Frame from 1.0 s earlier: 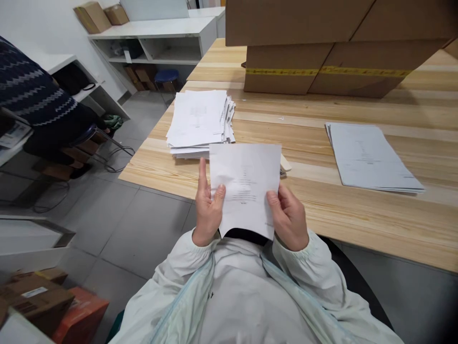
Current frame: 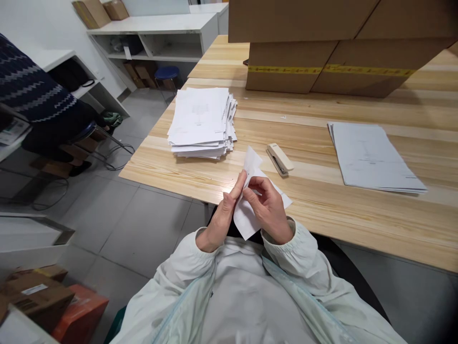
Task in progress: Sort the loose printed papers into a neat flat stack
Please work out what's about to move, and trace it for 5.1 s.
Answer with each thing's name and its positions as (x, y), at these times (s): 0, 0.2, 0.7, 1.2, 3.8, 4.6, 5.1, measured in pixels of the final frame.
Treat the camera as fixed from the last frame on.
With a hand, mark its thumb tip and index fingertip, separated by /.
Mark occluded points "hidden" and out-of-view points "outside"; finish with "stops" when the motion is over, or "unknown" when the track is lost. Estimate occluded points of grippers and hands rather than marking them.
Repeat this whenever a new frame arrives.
set of white printed sheets: (252, 194) (252, 194) (260, 194) (254, 179) (267, 160) (267, 174) (271, 168)
left hand: (226, 190)/(246, 172) (227, 189)/(244, 170) (217, 179)/(218, 173) (231, 182)/(236, 171) (240, 171)/(222, 127) (241, 172)/(237, 156) (242, 170)/(238, 152)
right hand: (243, 190)/(245, 184) (245, 190)/(245, 186) (319, 185)/(312, 175) (243, 186)/(247, 197) (283, 168)/(277, 163) (295, 173)/(281, 167) (300, 170)/(286, 172)

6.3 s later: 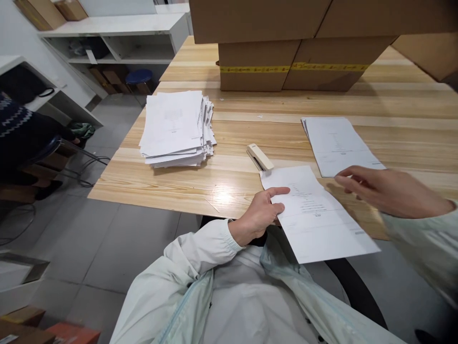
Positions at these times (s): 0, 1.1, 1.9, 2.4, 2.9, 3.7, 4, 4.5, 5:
set of white printed sheets: (313, 212) (295, 206) (311, 191) (418, 124) (349, 132) (332, 145) stops
left hand: (285, 211)/(290, 191) (266, 202)/(274, 186) (276, 228)/(315, 230) (274, 193)/(275, 167) (235, 189)/(231, 174) (231, 187)/(231, 177) (188, 149)/(186, 140) (185, 148)/(182, 139) (182, 150)/(185, 152)
right hand: (332, 181)/(344, 181) (241, 137)/(237, 141) unknown

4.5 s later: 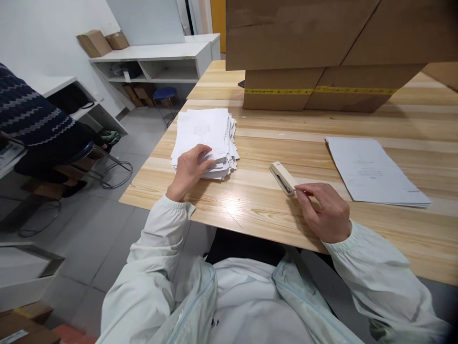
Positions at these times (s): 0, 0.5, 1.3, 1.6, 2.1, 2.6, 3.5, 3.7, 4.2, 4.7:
set of white printed sheets: (201, 133) (203, 137) (233, 202) (234, 203) (237, 199) (266, 212) (259, 215) (283, 213) (260, 183) (264, 182)
left hand: (212, 161)/(211, 153) (214, 164)/(216, 166) (253, 202)/(240, 194) (251, 202)/(239, 194) (237, 195)/(242, 193) (206, 192)/(209, 180) (233, 201)/(248, 198) (246, 205)/(261, 201) (241, 188)/(239, 185) (240, 185)/(238, 184)
right hand: (300, 193)/(294, 190) (287, 199)/(283, 192) (248, 201)/(233, 184) (250, 199)/(235, 183) (247, 208)/(239, 192) (288, 181)/(278, 179) unknown

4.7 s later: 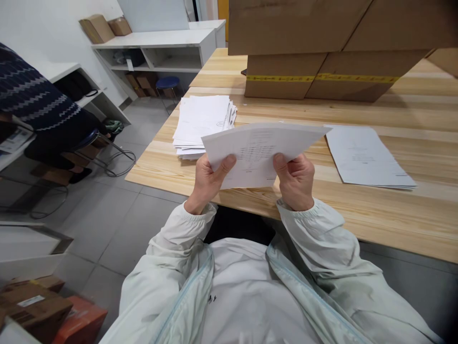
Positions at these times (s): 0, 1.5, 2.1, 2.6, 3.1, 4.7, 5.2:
set of white printed sheets: (256, 156) (323, 208) (320, 204) (327, 201) (324, 204) (386, 142) (365, 150)
left hand: (234, 155)/(233, 158) (305, 218)/(310, 205) (305, 214)/(308, 199) (297, 204)/(298, 188) (296, 204)/(297, 187) (258, 185)/(253, 168) (258, 187)/(254, 170)
right hand: (275, 157)/(270, 151) (336, 186)/(342, 201) (334, 184)/(341, 199) (350, 179)/(350, 176) (263, 137)/(256, 135) (423, 156)/(419, 164) (402, 155)/(402, 157)

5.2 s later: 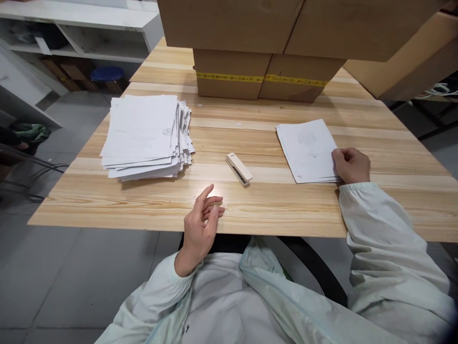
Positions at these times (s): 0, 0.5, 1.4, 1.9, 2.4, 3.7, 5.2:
set of white printed sheets: (140, 127) (140, 127) (140, 127) (140, 127) (140, 128) (204, 211) (203, 213)
left hand: (218, 207)/(212, 186) (217, 208)/(214, 190) (153, 159)/(149, 146) (157, 159)/(151, 147) (139, 144)/(145, 152) (225, 216)/(210, 201) (208, 205)/(214, 202)
right hand: (336, 153)/(336, 154) (289, 162)/(293, 142) (169, 154)/(171, 155) (172, 157)/(173, 151) (165, 154)/(172, 153) (213, 236)/(216, 194) (224, 226)/(211, 197)

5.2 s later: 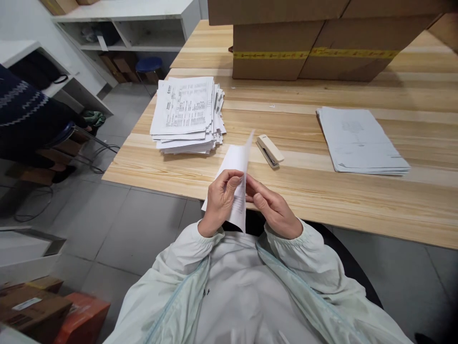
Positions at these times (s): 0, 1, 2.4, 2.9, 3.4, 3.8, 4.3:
set of white printed sheets: (233, 183) (235, 185) (246, 186) (263, 204) (254, 198) (252, 203) (262, 219)
white sheet with dense text: hidden hidden hidden (271, 205) (267, 209) outside outside
left hand: (240, 175)/(242, 177) (248, 182)/(243, 176) (242, 178)/(242, 175) (217, 181)/(242, 183) (237, 190)/(250, 196) (226, 183)/(244, 183) (232, 197)/(253, 196)
right hand: (254, 196)/(241, 172) (256, 195)/(242, 175) (258, 192)/(258, 200) (283, 206)/(284, 201) (280, 208)/(282, 207) (446, 221)/(409, 192) outside/(405, 211)

